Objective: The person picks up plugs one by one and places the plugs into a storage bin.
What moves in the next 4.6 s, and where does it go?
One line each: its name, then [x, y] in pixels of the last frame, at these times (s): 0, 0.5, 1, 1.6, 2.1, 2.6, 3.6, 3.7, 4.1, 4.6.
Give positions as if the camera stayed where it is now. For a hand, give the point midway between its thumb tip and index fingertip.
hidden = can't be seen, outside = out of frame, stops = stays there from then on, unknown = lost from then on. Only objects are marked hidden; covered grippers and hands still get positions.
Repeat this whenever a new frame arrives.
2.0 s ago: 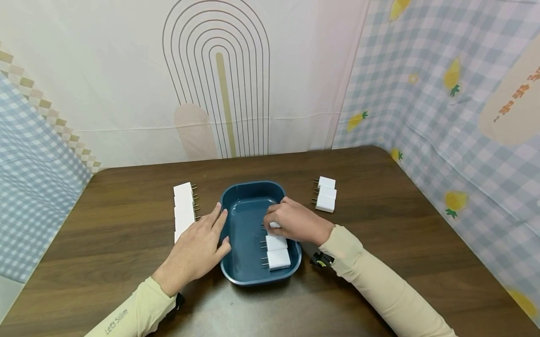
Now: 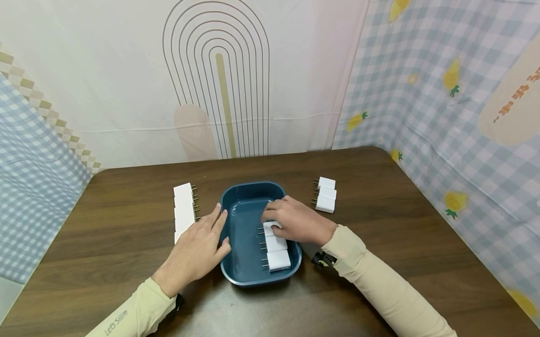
right hand: [269, 225] [281, 209] [307, 198] [319, 206] [320, 205] [321, 204] [320, 205] stops

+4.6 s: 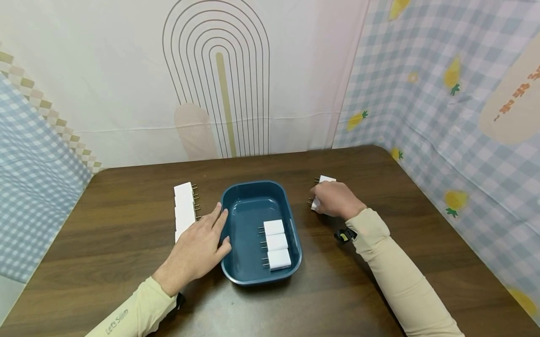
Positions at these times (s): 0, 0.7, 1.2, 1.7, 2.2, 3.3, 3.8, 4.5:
white plug adapter: [316, 203] [312, 199] [307, 195] [302, 194] [292, 195] [273, 210] stops
right hand: [317, 204] [311, 199] [305, 196] [297, 192] [287, 194] [268, 211] stops

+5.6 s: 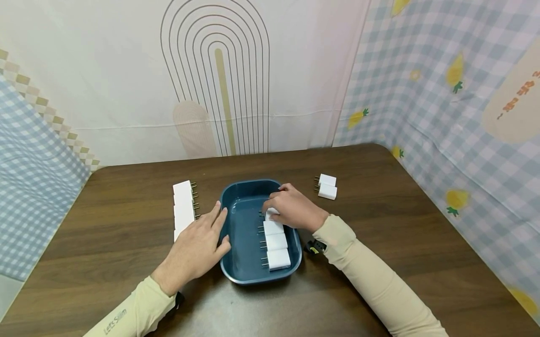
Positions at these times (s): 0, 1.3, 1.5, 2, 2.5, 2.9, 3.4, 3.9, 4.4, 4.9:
white plug adapter: [327, 191] [327, 191] [327, 191] [326, 189] [324, 188] [323, 186] [323, 189] [322, 190] [321, 192] [314, 188]
right hand: [268, 216] [268, 213] [272, 208] [291, 190] [308, 187] [319, 189] [323, 190] [322, 191] [321, 192] [312, 188]

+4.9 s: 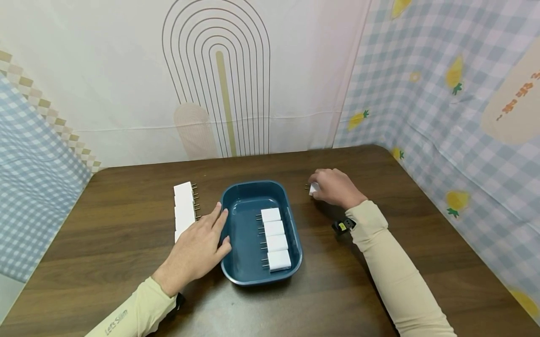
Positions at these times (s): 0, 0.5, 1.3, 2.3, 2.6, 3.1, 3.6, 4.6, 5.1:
white plug adapter: [315, 189] [309, 187] [294, 188] [277, 194] [273, 196] [270, 199] [268, 201] [268, 205] [267, 206]
right hand: [313, 189] [306, 188] [291, 188] [273, 194] [269, 196] [266, 198] [264, 201] [264, 207] [264, 208]

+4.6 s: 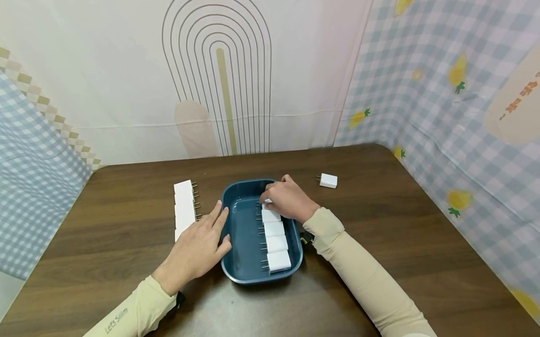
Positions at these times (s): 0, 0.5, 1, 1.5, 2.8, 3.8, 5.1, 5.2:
right hand: [264, 206] [265, 206] [265, 206] [268, 194] [322, 183] [324, 183] [323, 179] [321, 178]

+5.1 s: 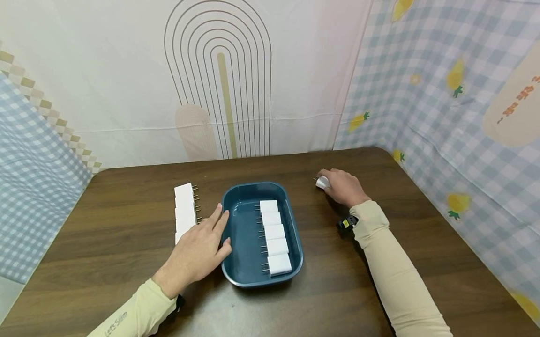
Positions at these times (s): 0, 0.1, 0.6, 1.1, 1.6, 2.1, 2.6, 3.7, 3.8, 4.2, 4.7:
white plug adapter: [322, 183] [321, 182] [317, 181] [311, 183] [299, 191] [286, 208] [279, 228] [279, 248] stops
right hand: [323, 182] [321, 181] [316, 181] [309, 182] [295, 192] [283, 209] [275, 229] [278, 252] [278, 252] [279, 253] [272, 244]

